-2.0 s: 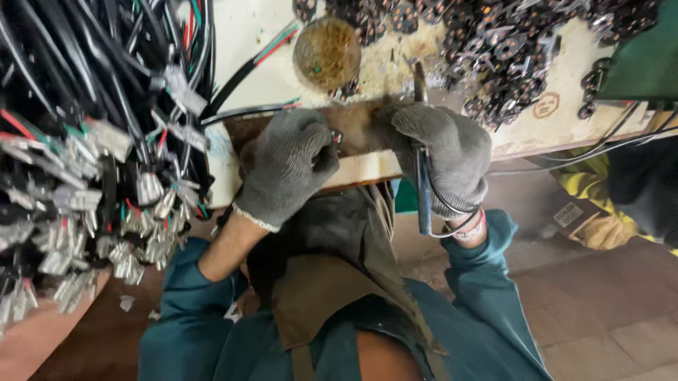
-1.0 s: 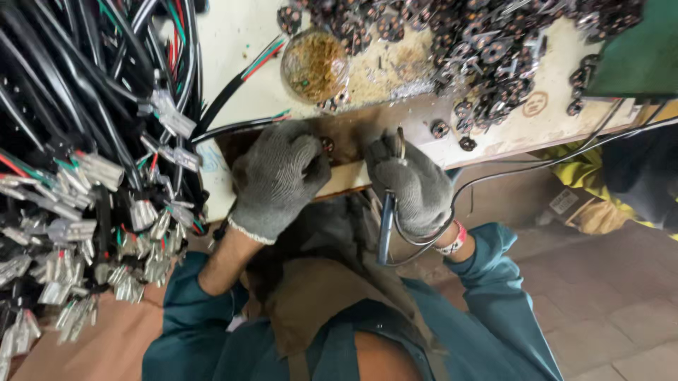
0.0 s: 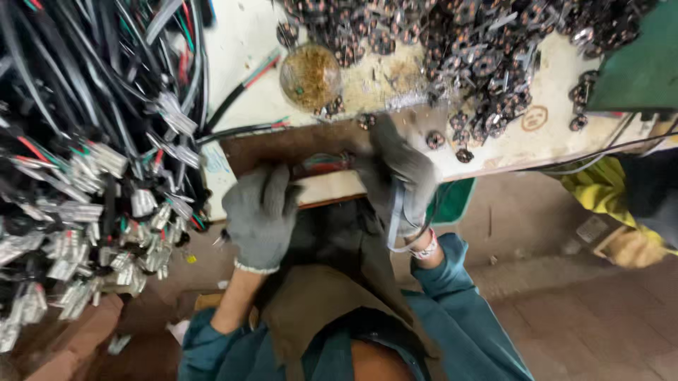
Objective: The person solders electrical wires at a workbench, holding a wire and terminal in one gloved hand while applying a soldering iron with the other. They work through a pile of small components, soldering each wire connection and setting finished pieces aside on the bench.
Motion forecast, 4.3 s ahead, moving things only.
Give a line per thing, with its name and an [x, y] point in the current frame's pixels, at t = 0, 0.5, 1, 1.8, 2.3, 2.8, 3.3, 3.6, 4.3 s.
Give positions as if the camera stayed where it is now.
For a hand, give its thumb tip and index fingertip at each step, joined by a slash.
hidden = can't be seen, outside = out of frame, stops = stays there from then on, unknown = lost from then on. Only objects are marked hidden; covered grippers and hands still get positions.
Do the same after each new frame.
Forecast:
soldering iron with blue handle: [398, 196] [417, 180] [414, 177] [415, 175] [413, 177] [418, 219] [390, 206] [398, 215] [388, 211]
black cable with round terminal attached: [302, 169] [302, 214] [302, 250] outside hidden hidden hidden hidden hidden
black cable with red and green wires: hidden hidden hidden hidden hidden [327, 212] [332, 192] stops
left hand: [300, 180]/[280, 158] [303, 195]/[303, 171] [304, 249]/[307, 230] [122, 93]/[103, 65] [76, 253]/[59, 227] [312, 228]/[310, 207] [321, 206]/[318, 195] [320, 204]/[314, 190] [320, 205]/[324, 194]
right hand: [370, 150]/[396, 148] [391, 147]/[407, 152] [390, 144]/[417, 143] [390, 147]/[416, 143] [393, 149]/[410, 140] [366, 184]/[389, 172] [338, 199]/[353, 180] [338, 199]/[344, 190] [331, 198]/[342, 180]

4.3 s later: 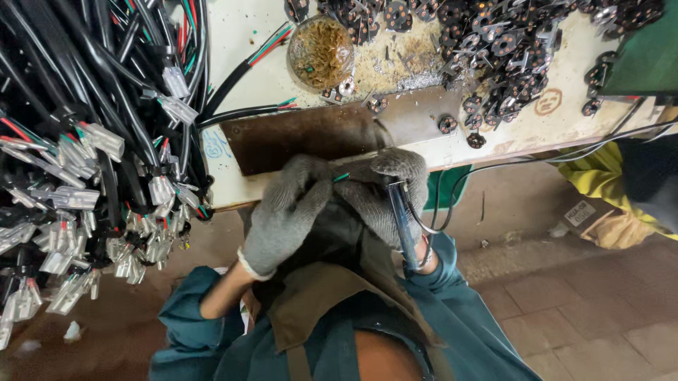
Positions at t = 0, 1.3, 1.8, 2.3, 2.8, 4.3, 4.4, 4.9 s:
soldering iron with blue handle: [396, 199] [410, 195] [392, 180] [406, 204] [393, 207] [415, 186] [467, 179] [372, 204]
black cable with red and green wires: [337, 179] [347, 183] [315, 124] [342, 143] stops
small round black terminal disc: [377, 104] [377, 104] [354, 128] stops
left hand: [325, 192]/[329, 181] [342, 191]/[339, 183] [326, 125]/[313, 118] [341, 154]/[337, 141] [349, 152]/[339, 149] [349, 149]/[344, 137] [348, 146]/[345, 136] [348, 140]/[337, 139]
right hand: [336, 185]/[349, 166] [360, 182]/[369, 176] [360, 144]/[385, 141] [387, 180]/[390, 169] [368, 192]/[372, 177] [370, 175]/[375, 159] [399, 168]/[410, 153] [348, 195]/[355, 180]

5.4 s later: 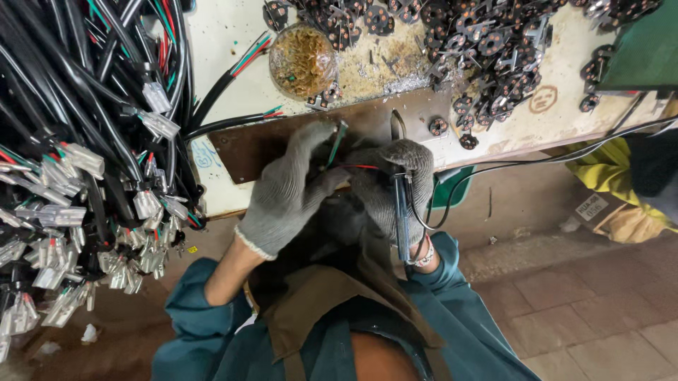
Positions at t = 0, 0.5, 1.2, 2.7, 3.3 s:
soldering iron with blue handle: [400, 190] [416, 187] [428, 195] [387, 180] [397, 206]
black cable with red and green wires: [331, 166] [337, 160] [310, 141] [342, 148] [340, 145]
small round black terminal disc: [341, 127] [351, 135] [313, 118] [347, 136] [344, 143]
left hand: [344, 172]/[329, 143] [332, 172]/[331, 161] [307, 158]/[302, 149] [335, 152]/[332, 141] [335, 153]/[331, 141]
right hand: [354, 180]/[360, 161] [356, 168]/[373, 154] [377, 156]/[419, 147] [348, 163]/[357, 141] [373, 182]/[374, 174]

